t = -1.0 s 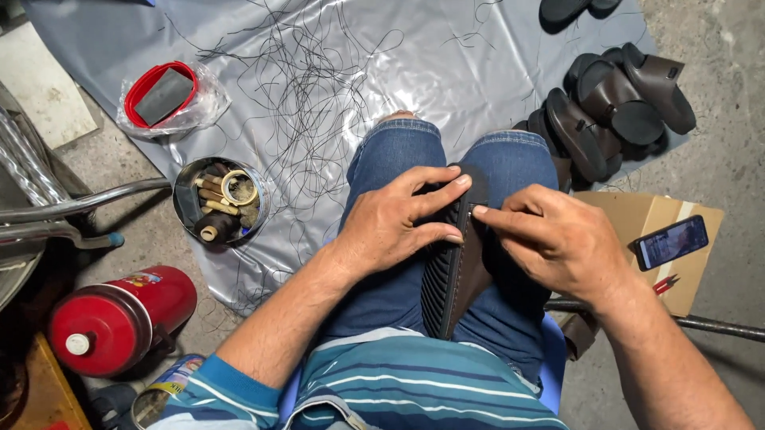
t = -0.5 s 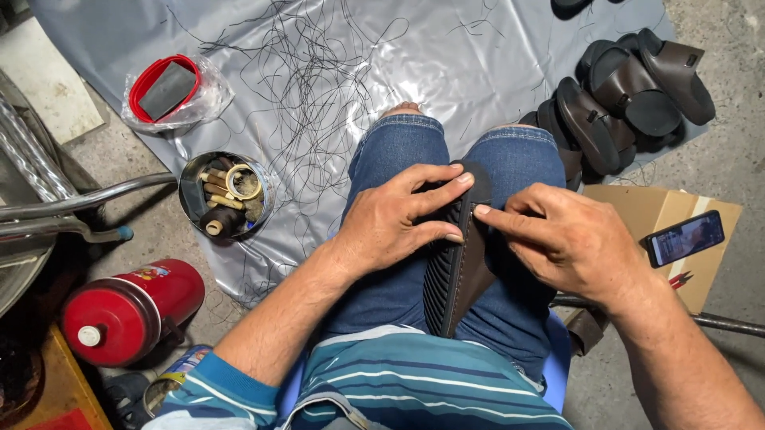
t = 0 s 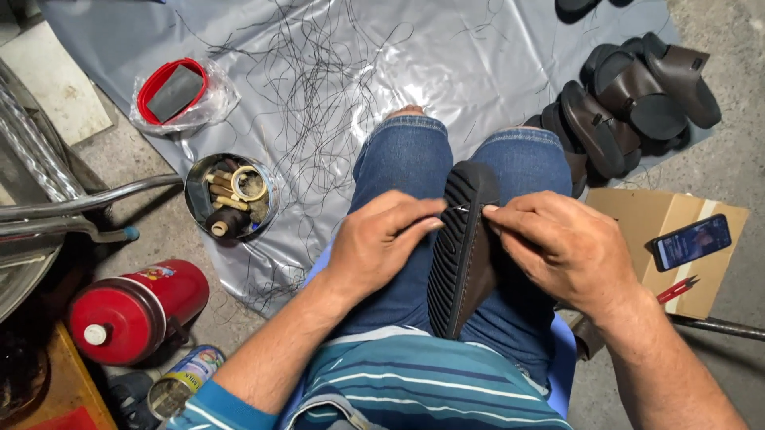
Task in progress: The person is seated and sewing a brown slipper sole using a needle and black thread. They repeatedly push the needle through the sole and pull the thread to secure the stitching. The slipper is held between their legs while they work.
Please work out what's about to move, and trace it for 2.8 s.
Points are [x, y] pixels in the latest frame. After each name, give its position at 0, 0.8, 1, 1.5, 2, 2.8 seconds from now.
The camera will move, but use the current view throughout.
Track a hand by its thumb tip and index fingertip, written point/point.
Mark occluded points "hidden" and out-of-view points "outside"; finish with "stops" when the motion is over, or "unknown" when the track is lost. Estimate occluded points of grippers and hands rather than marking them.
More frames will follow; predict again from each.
sewing awl needle: [476, 209] [480, 211] [483, 212] [480, 215] [554, 212] [514, 221]
black sewing thread: [449, 209] [457, 210] [468, 210] [495, 211] [521, 212] [501, 225]
left hand: [440, 228]/[442, 201] [456, 231]/[452, 201] [442, 235]/[482, 198] [469, 252]/[478, 193] [469, 253]/[470, 186] [485, 221]/[489, 214]
right hand: [497, 226]/[487, 211] [495, 230]/[486, 209] [504, 239]/[488, 212] [509, 244]/[488, 213] [613, 256]/[556, 210] [519, 235]/[528, 213]

